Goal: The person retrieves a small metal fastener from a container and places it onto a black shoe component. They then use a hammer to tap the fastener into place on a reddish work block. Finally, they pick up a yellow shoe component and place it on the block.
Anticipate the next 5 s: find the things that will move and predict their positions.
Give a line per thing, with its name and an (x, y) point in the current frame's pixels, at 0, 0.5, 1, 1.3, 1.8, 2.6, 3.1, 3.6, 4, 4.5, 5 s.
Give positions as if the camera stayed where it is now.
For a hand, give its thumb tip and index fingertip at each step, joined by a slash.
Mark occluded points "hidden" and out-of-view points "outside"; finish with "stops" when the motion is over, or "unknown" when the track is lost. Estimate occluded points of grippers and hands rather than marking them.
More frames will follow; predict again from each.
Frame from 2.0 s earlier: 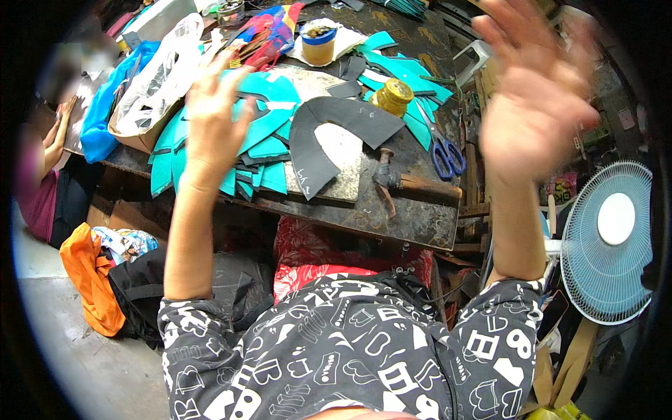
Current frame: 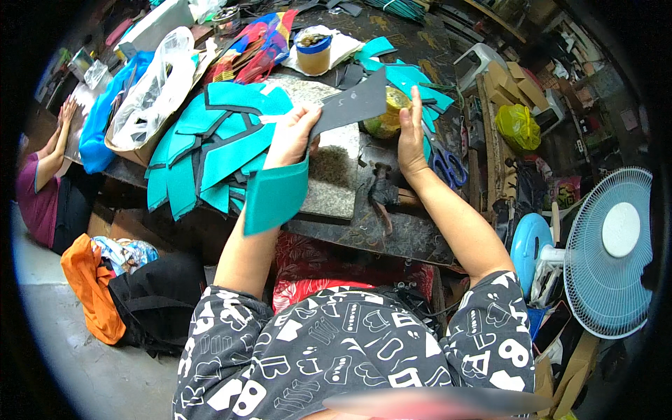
black U-shaped shoe upper with teal lining: (310, 126) (298, 142) (290, 143) (290, 146) (304, 146) (327, 116) (338, 112) (324, 116) (323, 116) (303, 143) (303, 143)
left hand: (318, 107)/(319, 117) (320, 107)/(328, 122) (316, 106)/(319, 122) (321, 106)/(320, 122) (329, 105)/(326, 122) (310, 125)/(316, 103) (325, 133)/(328, 120) (302, 112)/(307, 98) (348, 149)/(351, 138) (286, 79)/(287, 65) (233, 24)/(220, 18)
right hand: (404, 108)/(416, 86) (398, 109)/(412, 86) (401, 106)/(413, 85) (404, 106)/(416, 85) (404, 104)/(416, 83) (371, 123)/(408, 92) (372, 121)/(409, 92) (379, 115)/(417, 88) (388, 114)/(417, 89) (390, 116)/(416, 92) (392, 123)/(421, 99)

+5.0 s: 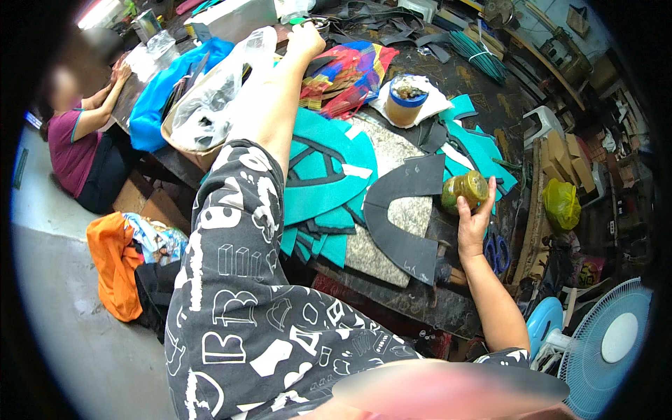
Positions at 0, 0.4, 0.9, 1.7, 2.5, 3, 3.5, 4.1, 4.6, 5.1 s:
metal tin of punches: (318, 28) (317, 28) (341, 63) (418, 216) (420, 210) stops
left hand: (320, 36)/(306, 25) (319, 40)/(310, 26) (324, 28)/(321, 24) (403, 224)/(404, 204) (415, 219)/(384, 159) (417, 223)/(389, 161) (416, 223)/(395, 164) (418, 226)/(401, 169) stops
right hand: (460, 196)/(492, 177) (458, 203)/(491, 183) (458, 197)/(487, 177) (466, 197)/(508, 168) (412, 166)/(424, 157) (426, 176)/(429, 167) (427, 180)/(432, 173) (433, 182)/(431, 172) (423, 181)/(431, 173) (478, 145)/(478, 149)

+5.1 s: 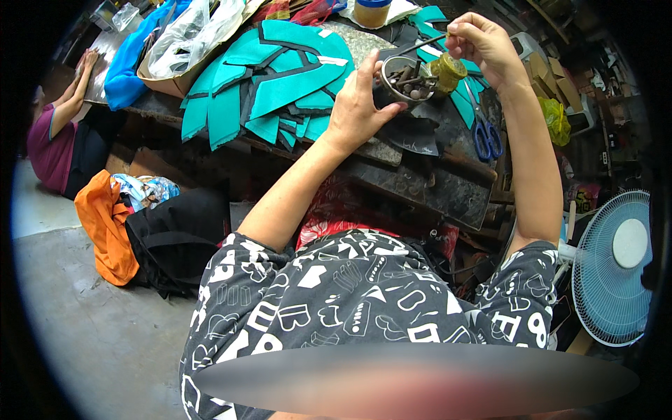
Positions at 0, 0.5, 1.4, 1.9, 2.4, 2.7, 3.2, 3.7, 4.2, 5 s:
metal tin of punches: (403, 83) (403, 83) (403, 84) (404, 84) (403, 84) (410, 83) (400, 81) (404, 68) (373, 16) (374, 11)
metal punch with yellowish end: (422, 44) (419, 50) (417, 77) (431, 73) (452, 56) (451, 60) (357, 73) (332, 84) (354, 93) (353, 98)
left hand: (402, 108)/(373, 49) (399, 108)/(372, 50) (398, 108)/(375, 50) (399, 110)/(376, 50) (398, 110)/(373, 53) (411, 105)/(389, 50) (367, 86)/(364, 76) (341, 95)/(344, 86) (372, 99)/(375, 89) (371, 99)/(377, 86)
right hand: (449, 25)/(451, 30) (441, 35)/(442, 36) (428, 75)/(427, 68) (440, 59)/(438, 63) (482, 43)/(478, 44) (476, 43)/(471, 44) (411, 110)/(410, 88) (417, 57)/(427, 53) (373, 12)/(383, 8) (375, 16)/outside

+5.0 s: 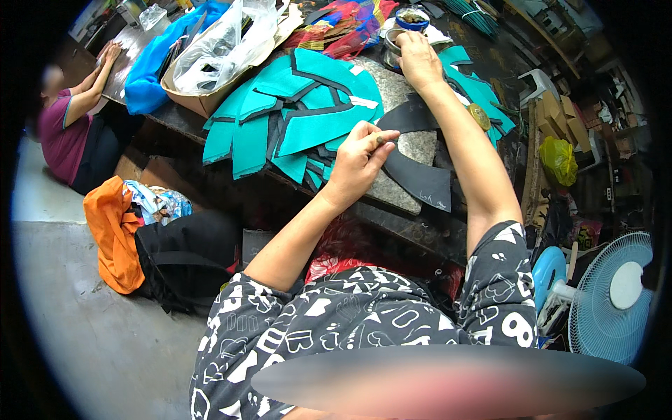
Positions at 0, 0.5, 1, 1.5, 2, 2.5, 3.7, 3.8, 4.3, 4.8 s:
metal tin of punches: (399, 50) (413, 48) stops
metal punch with yellowish end: (375, 142) (414, 97) (417, 102) (419, 103) hidden hidden hidden hidden hidden hidden
white cloth: (435, 35) (435, 35) (437, 35) (448, 10) (483, 38) (496, 106) (406, 160) stops
tan glue jar with blue rim: (412, 21) (412, 21) (412, 21) (412, 21) (412, 21) (412, 21) (473, 34) (485, 41) (496, 76) (472, 62)
left hand: (391, 145)/(398, 133) (410, 109)/(398, 106) (404, 105)/(399, 101) (402, 105)/(402, 103) (421, 98)/(408, 80) (438, 80)/(438, 87) (456, 19)/(474, 3) (483, 31)/(500, 11) (516, 31)/(529, 34) (472, 38)/(476, 16)
right hand: (399, 55)/(399, 37) (435, 67)/(436, 62) (439, 21)/(445, 18) (458, 6)/(460, 2) (514, 14)/outside (520, 66)/(512, 48) (466, 23)/(503, 10) (462, 34)/(495, 8) (519, 67)/(469, 29) (474, 51)/(462, 41)

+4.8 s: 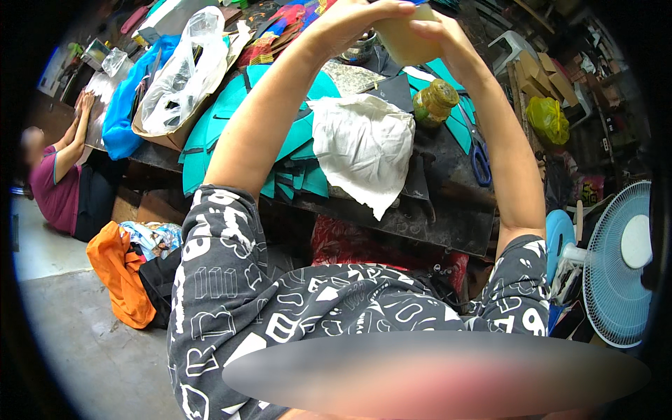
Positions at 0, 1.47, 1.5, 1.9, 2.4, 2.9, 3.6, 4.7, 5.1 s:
metal punch with yellowish end: hidden hidden hidden hidden hidden hidden (373, 78) (395, 69) (406, 78)
tan glue jar with blue rim: (410, 35) (395, 46) (396, 46) (376, 51) stops
strip of whitish tape: (418, 73) (438, 55) (438, 55) (432, 53) (420, 83) (392, 80) (411, 61) (393, 49) (401, 65)
left hand: (406, 10)/outside (392, 49)/(381, 16) (393, 48)/(382, 11) (404, 52)/(417, 36) (410, 71)/(412, 73) (363, 105)/(360, 81) (358, 72)/(351, 68) (397, 72)/(397, 69) (398, 73)/(389, 53)
right hand: (414, 23)/(404, 17) (441, 46)/(435, 48) (441, 44)/(435, 47) (434, 43)/(430, 51) (432, 48)/(431, 56) (411, 54)/(412, 55) (426, 54)/(421, 49) (399, 62)/(398, 61) (409, 64)/(404, 59)

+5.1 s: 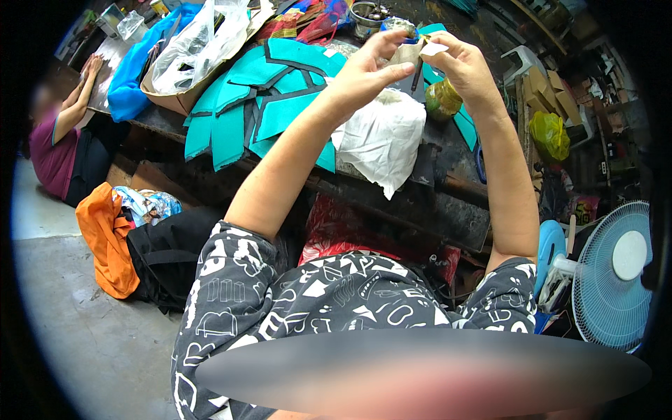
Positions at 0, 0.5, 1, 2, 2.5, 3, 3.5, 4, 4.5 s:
metal punch with yellowish end: (418, 67) (402, 56) (387, 53) (402, 67) (402, 63) (407, 39) (405, 46) (403, 56) (342, 92)
strip of whitish tape: (416, 51) (399, 48) (385, 51) (394, 52) (398, 49) (411, 33) (411, 41) (376, 65) (339, 94)
left hand: (411, 60)/(404, 42) (402, 55)/(403, 59) (389, 48)/(393, 54) (397, 58)/(403, 59) (401, 59)/(401, 60) (401, 54)/(400, 47) (395, 57)/(395, 53) (413, 68)/(401, 72) (356, 111)/(330, 107)
right hand: (423, 54)/(418, 49) (406, 59)/(413, 56) (399, 62)/(401, 60) (404, 61)/(399, 49) (408, 57)/(397, 46) (412, 36)/(411, 32) (407, 42)/(411, 36) (399, 47)/(422, 59) (411, 112)/(439, 125)

